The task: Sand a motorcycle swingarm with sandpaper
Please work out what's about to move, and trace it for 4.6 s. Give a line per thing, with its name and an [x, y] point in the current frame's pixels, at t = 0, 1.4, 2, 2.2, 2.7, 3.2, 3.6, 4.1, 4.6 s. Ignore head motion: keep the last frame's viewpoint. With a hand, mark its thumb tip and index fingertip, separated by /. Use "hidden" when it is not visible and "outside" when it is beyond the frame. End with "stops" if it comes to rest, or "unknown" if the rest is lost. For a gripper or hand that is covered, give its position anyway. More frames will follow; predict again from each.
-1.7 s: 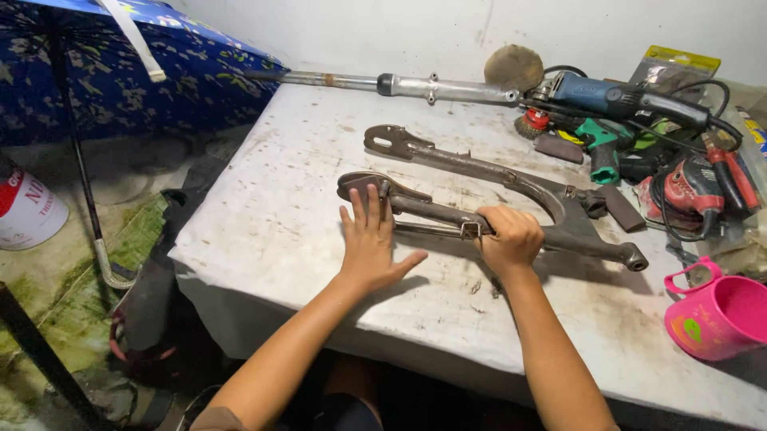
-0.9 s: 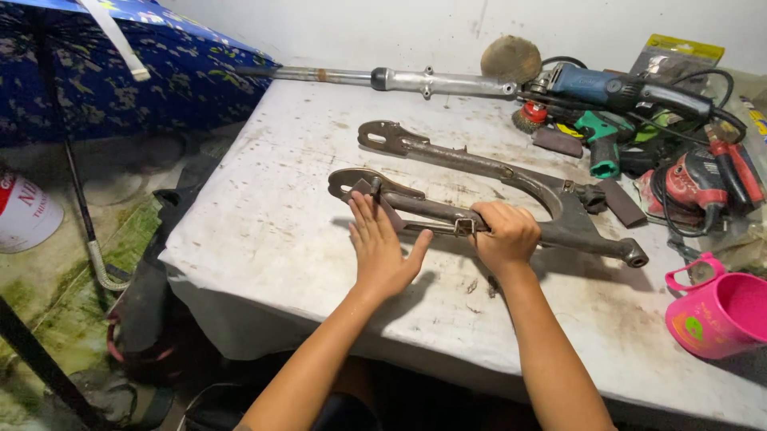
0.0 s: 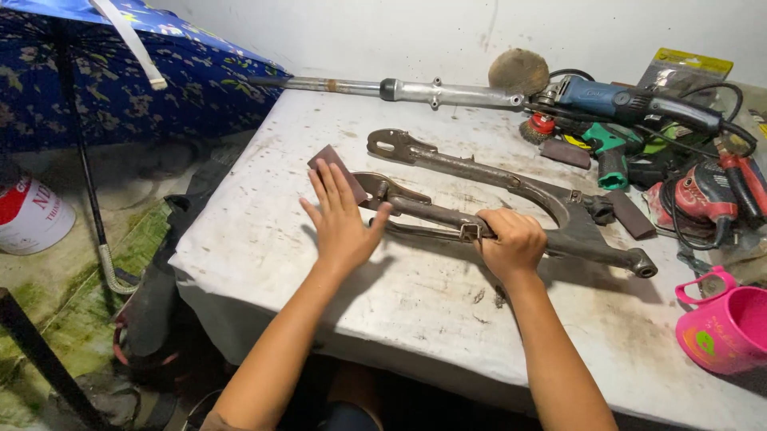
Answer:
rusty metal motorcycle swingarm: [570, 220] [597, 225] [590, 228] [598, 234] [600, 235] stops
folded maroon sandpaper: [334, 172] [431, 320] [526, 260] [515, 269] [520, 280] [508, 284] [539, 284] [504, 303] [507, 305]
left hand: [392, 209]/[334, 164] [421, 320]/[428, 334] [418, 214]/[426, 212] [434, 261]/[449, 248] [449, 278]/[451, 259] stops
right hand: [476, 225]/[479, 220] [426, 371]/[435, 318] [527, 281]/[519, 252] [522, 306]/[516, 264] [518, 321]/[516, 267] [510, 324]/[502, 280] [551, 302]/[578, 270] [496, 325]/[497, 286] [505, 323]/[498, 285]

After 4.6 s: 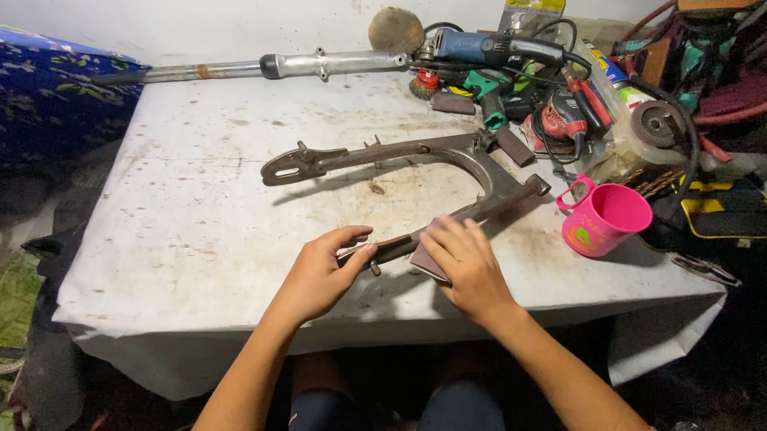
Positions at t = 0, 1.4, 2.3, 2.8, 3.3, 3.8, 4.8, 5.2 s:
folded maroon sandpaper: [431, 254] [445, 218] [426, 235] [433, 225] [436, 200] [436, 208] [416, 213] [430, 194]
left hand: [371, 245]/[372, 228] [374, 244]/[374, 231] [373, 244]/[373, 230] [373, 243]/[373, 229] [353, 227]/[360, 221] [361, 236]/[373, 232] [350, 220]/[356, 220] [350, 220]/[356, 221]
right hand: [433, 270]/[419, 238] [446, 247]/[436, 223] [414, 280]/[409, 243] [420, 267]/[418, 234] [425, 237]/[426, 205] [425, 238]/[426, 208] [403, 255]/[397, 221] [425, 237]/[422, 204]

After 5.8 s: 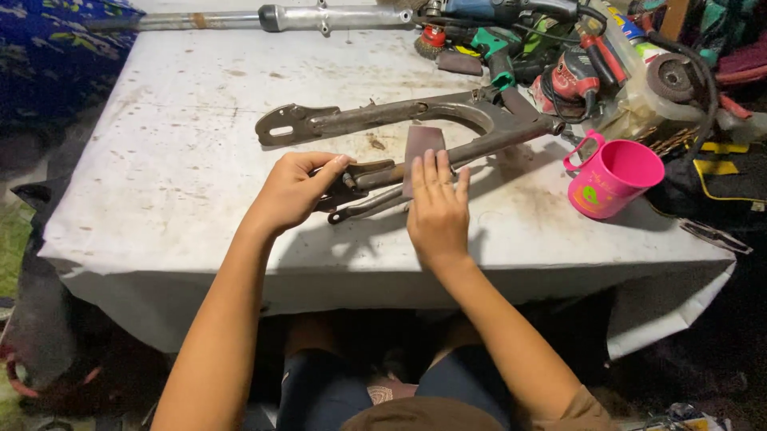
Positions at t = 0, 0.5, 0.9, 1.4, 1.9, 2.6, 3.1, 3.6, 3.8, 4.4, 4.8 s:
folded maroon sandpaper: [423, 151] [402, 188] [488, 224] [410, 200] [403, 210] [421, 166] [418, 168] [403, 169] [416, 163] [399, 173] [412, 167]
left hand: [346, 159]/[354, 164] [347, 161]/[352, 165] [345, 161]/[354, 166] [361, 182]/[376, 181] [353, 173]/[368, 174] [345, 163]/[356, 167] stops
right hand: [419, 194]/[415, 159] [424, 230]/[403, 199] [493, 226]/[510, 211] [408, 214]/[400, 202] [410, 223]/[392, 209] [402, 184]/[389, 181] [405, 186]/[387, 183] [395, 188]/[373, 180] [405, 188]/[388, 175] [392, 202]/[375, 183] [398, 206]/[382, 186]

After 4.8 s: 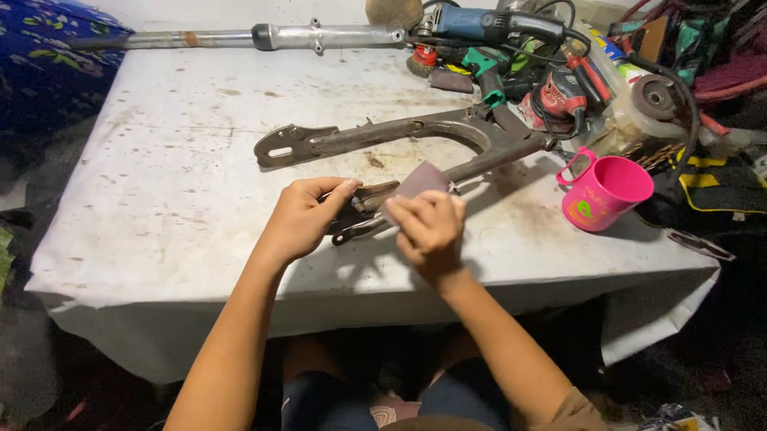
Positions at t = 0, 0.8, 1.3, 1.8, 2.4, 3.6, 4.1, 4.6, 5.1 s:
folded maroon sandpaper: [418, 187] [426, 188] [413, 196] [413, 197] [428, 183] [423, 187] [426, 186] [439, 181] [441, 169]
right hand: [404, 225]/[389, 206] [410, 218]/[390, 200] [393, 235]/[377, 209] [400, 230]/[381, 210] [425, 218]/[404, 197] [401, 218]/[385, 207] [400, 220]/[383, 208] [418, 218]/[397, 212] [450, 183]/[425, 183]

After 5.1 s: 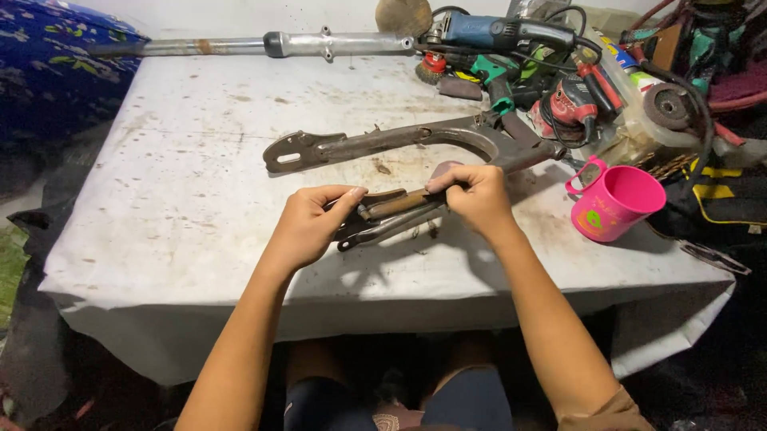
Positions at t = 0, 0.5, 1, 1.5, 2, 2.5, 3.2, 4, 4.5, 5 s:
rusty metal motorcycle swingarm: [500, 144] [502, 150] [506, 141] [517, 132] [520, 133] [524, 140] [531, 148] [530, 147] stops
folded maroon sandpaper: [445, 175] [439, 191] [465, 174] [457, 183] [552, 190] [495, 212] [457, 239] [468, 241] [489, 224] [493, 200]
left hand: [358, 191]/[367, 193] [377, 210]/[388, 206] [376, 210]/[387, 206] [377, 213]/[391, 207] [386, 242]/[391, 229] [400, 284]/[405, 263] [405, 294]/[410, 271] [393, 258]/[396, 243] [388, 244]/[397, 233] [384, 230]/[391, 220]
right hand: [454, 189]/[429, 189] [456, 201]/[431, 199] [479, 194]/[461, 196] [472, 210]/[451, 214] [566, 196]/[574, 175] [491, 232]/[485, 210] [468, 265]/[458, 231] [468, 260]/[465, 223] [489, 237]/[478, 210] [498, 214]/[480, 193]

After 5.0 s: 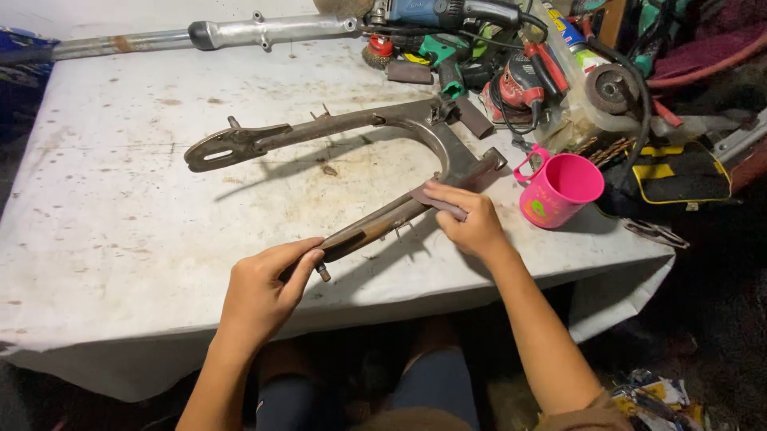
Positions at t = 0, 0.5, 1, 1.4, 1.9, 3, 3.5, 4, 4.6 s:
rusty metal motorcycle swingarm: [455, 153] [453, 146] [453, 144] [451, 143] [447, 140] [445, 133] [454, 146] [446, 131] [451, 137]
folded maroon sandpaper: [437, 201] [444, 207] [438, 187] [422, 191] [422, 185] [414, 183] [391, 200] [419, 176] [439, 171]
right hand: [443, 215]/[424, 195] [444, 222]/[435, 195] [443, 196]/[437, 185] [405, 194]/[438, 192] [403, 194]/[435, 185] [393, 203]/[424, 179] [374, 226]/[411, 192] [402, 201]/[434, 171] [416, 176]/[441, 176]

